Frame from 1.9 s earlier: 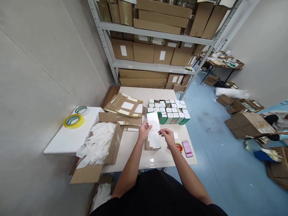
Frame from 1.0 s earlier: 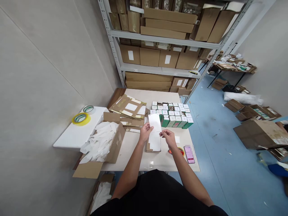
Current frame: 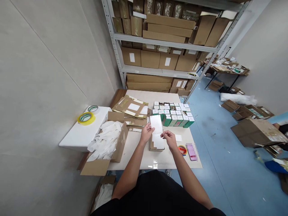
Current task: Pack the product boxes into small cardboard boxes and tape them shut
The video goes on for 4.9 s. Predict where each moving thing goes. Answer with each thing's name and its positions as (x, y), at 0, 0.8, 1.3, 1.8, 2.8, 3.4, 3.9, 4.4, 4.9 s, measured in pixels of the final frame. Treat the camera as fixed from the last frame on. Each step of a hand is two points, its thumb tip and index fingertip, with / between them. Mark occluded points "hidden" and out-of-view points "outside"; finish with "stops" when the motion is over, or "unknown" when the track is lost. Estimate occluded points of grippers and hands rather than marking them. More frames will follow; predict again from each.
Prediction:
white adhesive label: (156, 125) (164, 133) (172, 127) (164, 134) outside outside outside (126, 147) (161, 129)
white label backing paper: (157, 137) (166, 132) (173, 129) (167, 134) outside outside hidden hidden hidden
left hand: (156, 128)/(153, 123) (160, 128)/(165, 131) (173, 131)/(172, 131) (164, 134)/(163, 134) outside outside outside (134, 154)/(130, 155) (158, 135)/(156, 137)
right hand: (162, 133)/(162, 134) (168, 133)/(168, 135) (175, 132)/(175, 134) (168, 133)/(166, 133) (73, 213)/(80, 208) outside/(76, 215) outside (132, 150)/(133, 152) (164, 133)/(164, 135)

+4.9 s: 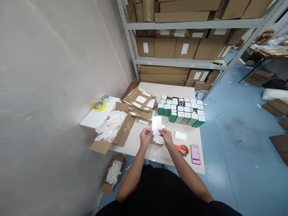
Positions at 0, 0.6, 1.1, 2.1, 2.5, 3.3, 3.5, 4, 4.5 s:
white adhesive label: (157, 125) (155, 132) (155, 134) (156, 135) (157, 136) (149, 130) hidden hidden hidden
small taped cardboard parcel: (158, 137) (158, 137) (158, 137) (158, 137) (158, 137) (152, 132) (147, 131) (149, 127) (147, 131)
left hand: (152, 131)/(150, 132) (150, 137)/(149, 137) (150, 138)/(150, 138) (150, 139)/(151, 139) (152, 140)/(156, 134) (149, 138)/(149, 133) (145, 138)/(144, 131) (149, 136)/(146, 129) (149, 144)/(141, 136)
right hand: (159, 129)/(159, 131) (156, 138)/(159, 136) (157, 140)/(158, 139) (157, 141)/(158, 140) (157, 140)/(163, 136) (155, 137)/(157, 136) (151, 137)/(154, 134) (155, 135)/(155, 128) (156, 139)/(154, 130)

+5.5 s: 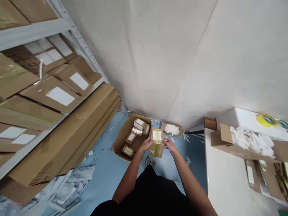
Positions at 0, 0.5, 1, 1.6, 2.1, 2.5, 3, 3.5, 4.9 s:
small taped cardboard parcel: (157, 142) (141, 124) (146, 128) hidden hidden hidden hidden hidden hidden
left hand: (155, 141)/(154, 138) (134, 120)/(132, 117) (148, 123)/(146, 119) (227, 153)/(222, 144) outside outside outside (273, 215)/(268, 207) outside
right hand: (162, 141)/(163, 139) (151, 125)/(153, 122) (168, 133)/(169, 128) (247, 177)/(247, 170) outside outside outside outside outside

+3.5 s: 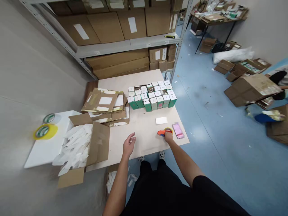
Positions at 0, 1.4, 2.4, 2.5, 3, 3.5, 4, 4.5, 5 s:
orange and blue tape dispenser: (165, 132) (121, 128) (48, 149) (48, 150) (41, 150) stops
left hand: (135, 137)/(134, 133) (85, 143)/(70, 134) outside outside (24, 170)/(21, 164) (102, 122)/(103, 116) (131, 113)/(131, 108) (146, 108)/(146, 102) (142, 113)/(143, 106)
right hand: (163, 136)/(163, 134) (117, 134)/(121, 131) (48, 155)/(48, 154) (46, 157)/(45, 155) (53, 149)/(51, 143) (120, 121)/(123, 115) (144, 106)/(146, 101) (152, 107)/(152, 103) (145, 110)/(144, 105)

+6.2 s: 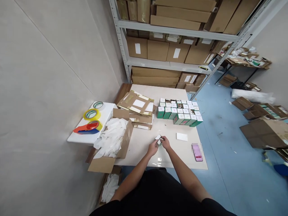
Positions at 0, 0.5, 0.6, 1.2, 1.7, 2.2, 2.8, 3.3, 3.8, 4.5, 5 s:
green and white product box: (159, 140) (159, 140) (158, 141) (157, 140) (155, 141) (155, 141) (156, 141) (156, 142) (157, 143) (160, 146) (160, 146)
light green bottle with silver lid: hidden hidden hidden hidden hidden (155, 140) (157, 140) (157, 140) (162, 126) (163, 130) (168, 129)
left hand: (159, 145)/(159, 139) (158, 141)/(158, 137) (157, 142)/(157, 138) (157, 143)/(156, 137) (152, 139)/(152, 134) (155, 145)/(154, 134) (156, 146)/(155, 136) (157, 147)/(156, 137) unknown

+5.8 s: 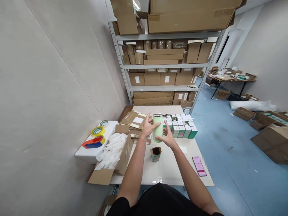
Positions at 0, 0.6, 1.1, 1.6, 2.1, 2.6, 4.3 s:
light green bottle with silver lid: (158, 128) (157, 129) (157, 129) (157, 129) (157, 130) (156, 136) (155, 154)
left hand: (160, 123)/(150, 112) (160, 123)/(149, 111) (158, 123)/(149, 113) (159, 124)/(149, 113) (158, 123)/(150, 114) (157, 131)/(155, 125) (145, 151)/(146, 149)
right hand: (157, 136)/(165, 121) (156, 136)/(165, 121) (155, 137)/(167, 122) (155, 137)/(166, 122) (155, 136)/(164, 122) (157, 143)/(161, 129) (159, 151)/(159, 156)

